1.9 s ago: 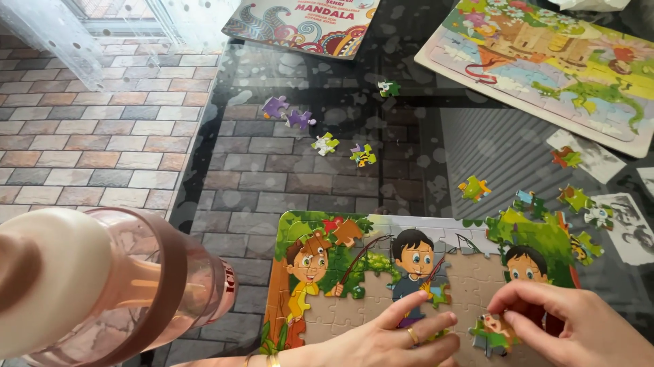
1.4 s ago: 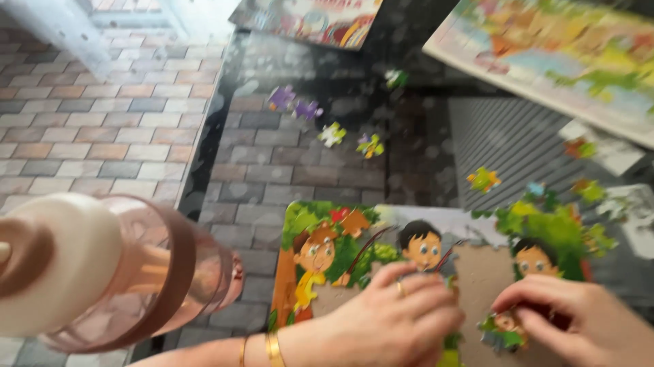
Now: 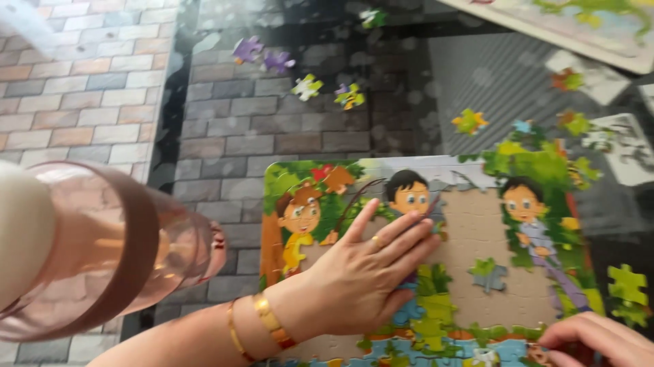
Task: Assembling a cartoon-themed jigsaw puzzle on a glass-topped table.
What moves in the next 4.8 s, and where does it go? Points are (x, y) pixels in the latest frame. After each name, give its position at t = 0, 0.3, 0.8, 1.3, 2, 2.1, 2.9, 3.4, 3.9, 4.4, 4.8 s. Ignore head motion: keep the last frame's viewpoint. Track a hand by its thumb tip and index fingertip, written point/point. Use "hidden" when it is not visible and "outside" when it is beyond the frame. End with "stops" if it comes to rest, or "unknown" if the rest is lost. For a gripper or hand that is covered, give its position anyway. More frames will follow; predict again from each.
red-brown and green puzzle piece: (567, 80) (567, 80) (567, 80) (567, 80) (566, 80) (568, 79) (572, 86) (591, 94) (508, 104) stops
left hand: (410, 298)/(435, 238) (413, 299)/(438, 239) (410, 293)/(428, 240) (406, 270)/(427, 240) (408, 267)/(430, 239) (411, 276)/(433, 240) (411, 269)/(425, 246) (411, 271)/(426, 245) (420, 275)/(435, 244) (418, 278)/(438, 243) (431, 308)/(443, 268)
right hand: (554, 350)/(554, 341) (540, 347)/(543, 338) (583, 194)/(585, 177) (573, 202)/(577, 199) (551, 90)/(575, 86) (551, 93)/(576, 86) (584, 86)/(591, 73) (602, 103)/(595, 97) (575, 140)/(586, 115) (573, 141)/(585, 128) (580, 141)/(591, 123)

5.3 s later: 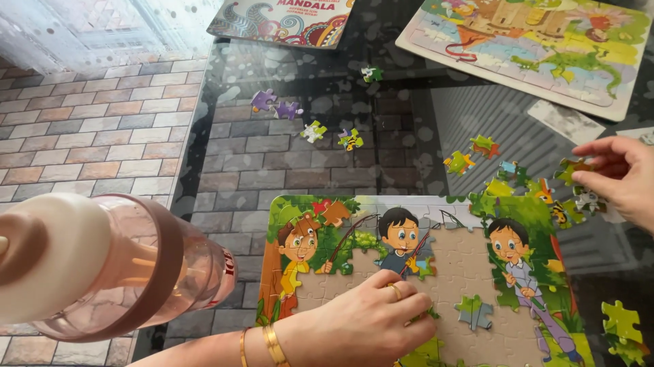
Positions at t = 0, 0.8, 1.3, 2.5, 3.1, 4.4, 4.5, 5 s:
green puzzle piece with brown patch: (574, 169) (559, 175) stops
left hand: (408, 341)/(419, 326) (388, 323)/(389, 304) (386, 322)/(387, 299) (380, 307)/(385, 289) (377, 308)/(386, 290) (395, 317)/(384, 306) (394, 316)/(383, 306) (398, 316)/(390, 307)
right hand: (576, 175)/(587, 157) (488, 254)/(479, 231) (439, 331)/(428, 314) (436, 333)/(429, 318) (445, 344)/(430, 323) (445, 326)/(425, 315) (446, 326)/(425, 315) (447, 333)/(427, 320)

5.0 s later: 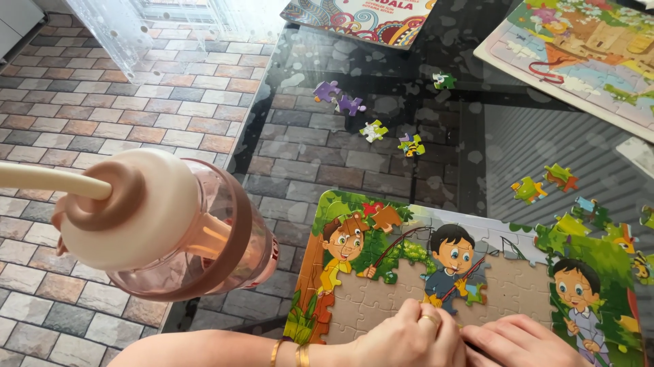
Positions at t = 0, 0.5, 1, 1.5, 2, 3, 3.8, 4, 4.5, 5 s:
dark green puzzle piece: hidden hidden hidden hidden hidden (479, 336) (484, 336) (484, 339) (493, 330) (490, 330)
left hand: (442, 333)/(434, 322) (424, 305)/(435, 291) (395, 323)/(400, 311) (400, 328)/(405, 315) (409, 326)/(409, 311) (437, 332)/(445, 314) (439, 335)/(442, 316) (422, 333)/(433, 311) (399, 337)/(397, 334) (401, 337)/(400, 334)
right hand: (487, 359)/(468, 341) (473, 354)/(454, 324) (464, 346)/(448, 328) (463, 347)/(446, 321) (462, 342)/(442, 317) (481, 355)/(482, 314) (504, 341)/(501, 324) (502, 343)/(498, 325) (510, 327)/(506, 314) (508, 327)/(505, 314)

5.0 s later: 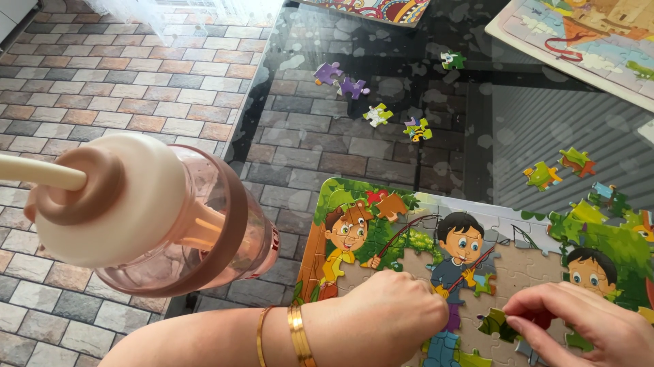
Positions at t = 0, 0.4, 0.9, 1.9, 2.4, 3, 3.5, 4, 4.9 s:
green and grey puzzle piece: (528, 350) (528, 350) (528, 350) (528, 350) (528, 350) (528, 350) (533, 342) (578, 359) outside
dark green puzzle piece: (498, 324) (502, 324) (506, 313) outside hidden hidden hidden hidden hidden
left hand: (407, 331)/(405, 328) (425, 340)/(431, 327) outside/(458, 364) outside outside (445, 326)/(473, 307) (446, 355)/(467, 338) outside outside
right hand: (516, 321)/(514, 309) (520, 321)/(516, 306) (526, 313)/(524, 297) outside/(645, 360) unknown

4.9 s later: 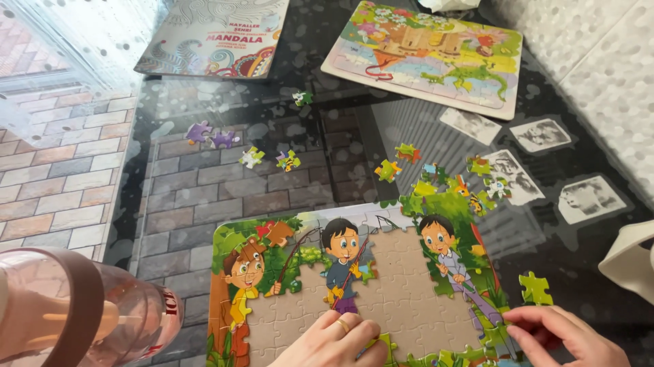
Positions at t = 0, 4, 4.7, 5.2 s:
lime green puzzle piece: (424, 189) (430, 182) (425, 190) (441, 196)
right hand: (513, 330)/(512, 318) (448, 184)/(447, 175) (449, 194)/(447, 186) (456, 204)/(440, 189)

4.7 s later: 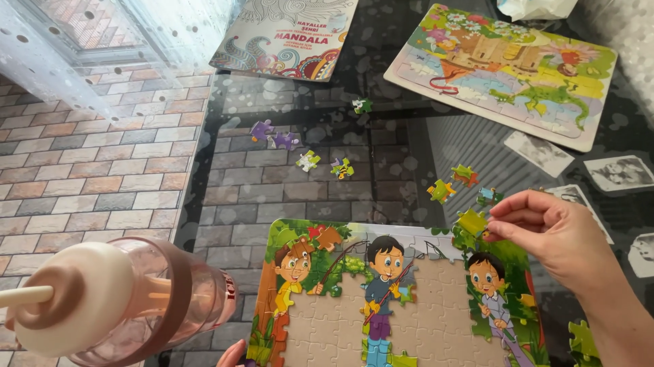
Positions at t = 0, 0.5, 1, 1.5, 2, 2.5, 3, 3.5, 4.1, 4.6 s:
lime green puzzle piece: (472, 222) (493, 228) (502, 268) (485, 339) (480, 341) (481, 347) (485, 353) (497, 343) (493, 337) (554, 358)
right hand: (497, 226)/(496, 217) (504, 236)/(487, 218) (518, 281)/(496, 252) (500, 349)/(488, 319) (496, 343)/(503, 326) (497, 353)/(490, 330) (499, 360)/(488, 327) (513, 350)/(504, 322) (519, 345)/(509, 318) (574, 355)/(560, 336)

